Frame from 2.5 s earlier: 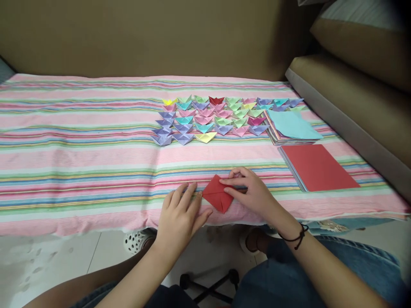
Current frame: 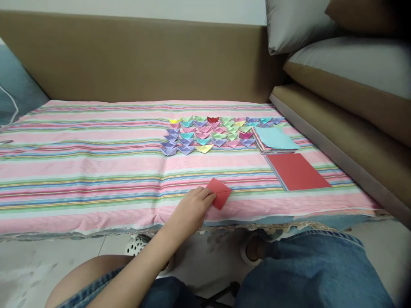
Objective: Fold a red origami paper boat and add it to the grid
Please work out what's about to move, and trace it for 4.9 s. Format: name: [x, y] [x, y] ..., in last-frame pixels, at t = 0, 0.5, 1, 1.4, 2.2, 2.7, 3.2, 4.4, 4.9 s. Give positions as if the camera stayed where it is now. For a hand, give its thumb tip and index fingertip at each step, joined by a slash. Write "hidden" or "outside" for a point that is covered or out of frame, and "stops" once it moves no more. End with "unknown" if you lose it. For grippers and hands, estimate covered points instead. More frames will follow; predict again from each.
left hand: [204, 205]/[218, 198] [207, 205]/[217, 199] [217, 207]/[217, 198] [213, 201]/[214, 201] [214, 198]/[215, 198] [211, 193]/[212, 187] [200, 191]/[203, 190] [220, 211]/[215, 193] [220, 213]/[215, 193]

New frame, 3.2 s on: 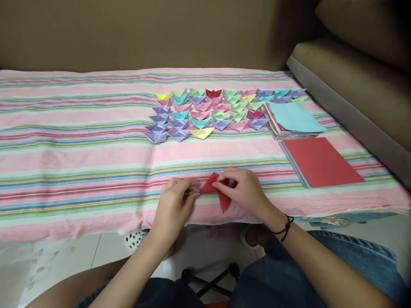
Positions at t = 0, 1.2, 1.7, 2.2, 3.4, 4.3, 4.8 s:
left hand: [196, 191]/[201, 189] [222, 215]/[215, 192] [221, 216]/[216, 192] [221, 216]/[216, 192] [220, 212]/[216, 192] [225, 216]/[217, 191] [220, 214]/[217, 192]

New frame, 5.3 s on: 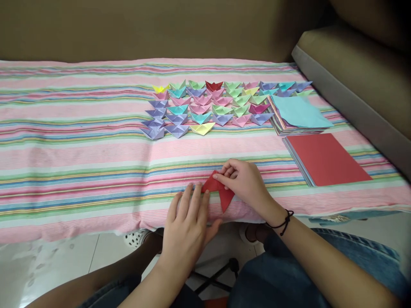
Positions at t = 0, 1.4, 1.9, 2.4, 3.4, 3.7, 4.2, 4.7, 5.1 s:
red folded origami paper: [219, 188] [221, 190] [221, 190] [221, 190] [221, 194] [222, 198] [226, 190] [223, 190] [231, 184]
left hand: [216, 215]/[209, 192] [217, 212]/[217, 191] [217, 212]/[217, 191] [211, 192]/[216, 189] [216, 189]/[211, 174] [221, 195]/[218, 180] [225, 196]/[205, 169] [222, 193]/[199, 176] [215, 187]/[190, 172]

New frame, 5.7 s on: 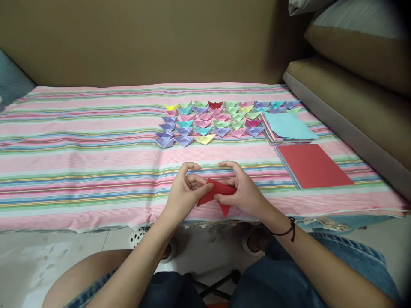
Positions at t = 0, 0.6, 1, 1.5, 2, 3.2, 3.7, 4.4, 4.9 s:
red folded origami paper: [218, 192] [217, 170] [217, 178] [217, 174] [216, 178] [218, 184] [221, 182] [221, 182] [219, 185]
left hand: [215, 184]/[201, 171] [210, 180]/[201, 171] [216, 192]/[216, 171] [217, 189]/[216, 183] [215, 182]/[206, 186] [217, 186]/[206, 193] [224, 188]/[211, 176] [223, 187]/[209, 177] [222, 190]/[208, 178]
right hand: [215, 197]/[218, 169] [218, 181]/[219, 180] [234, 178]/[226, 177] [227, 184]/[225, 181] [220, 185]/[219, 180] [219, 181]/[223, 181] [223, 178]/[231, 172] [223, 177]/[231, 171] [219, 182]/[222, 178]

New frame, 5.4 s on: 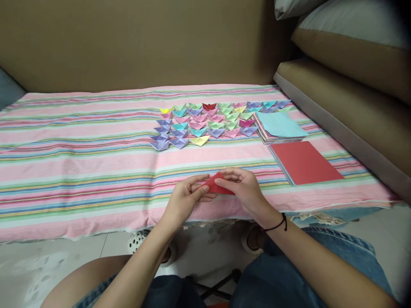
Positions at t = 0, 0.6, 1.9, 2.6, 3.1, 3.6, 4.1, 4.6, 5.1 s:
red folded origami paper: [218, 184] [215, 185] [213, 177] [213, 190] [214, 190] [211, 194] [209, 187] [213, 187] [213, 182]
left hand: [214, 186]/[212, 177] [221, 191]/[204, 174] [206, 181]/[201, 180] [213, 189]/[216, 189] [212, 187]/[209, 180] [213, 188]/[199, 176] [202, 180]/[188, 168] [213, 189]/[203, 174] [210, 182]/[203, 178]
right hand: [216, 180]/[219, 174] [215, 180]/[218, 172] [220, 185]/[219, 166] [219, 186]/[214, 186] [221, 186]/[216, 185] [219, 189]/[216, 192] [222, 181]/[222, 184] [216, 184]/[217, 185] [216, 181]/[221, 185]

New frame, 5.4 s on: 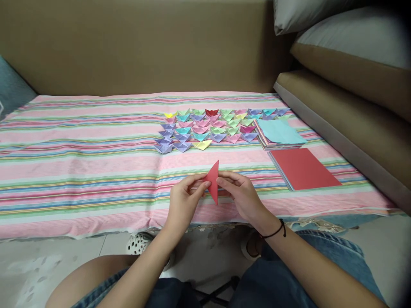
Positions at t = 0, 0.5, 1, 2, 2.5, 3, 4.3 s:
red folded origami paper: [213, 181] [213, 179] [217, 180] [213, 182] [212, 184] [212, 186] [212, 195]
left hand: [212, 182]/[210, 176] [215, 185]/[211, 174] [212, 188]/[204, 173] [209, 188]/[219, 173] [211, 187]/[215, 176] [213, 189]/[212, 174] [213, 186]/[210, 185]
right hand: [217, 180]/[215, 175] [218, 178]/[214, 172] [221, 181]/[221, 173] [225, 181]/[216, 174] [220, 184]/[217, 175] [218, 184]/[216, 174] [214, 188]/[213, 173]

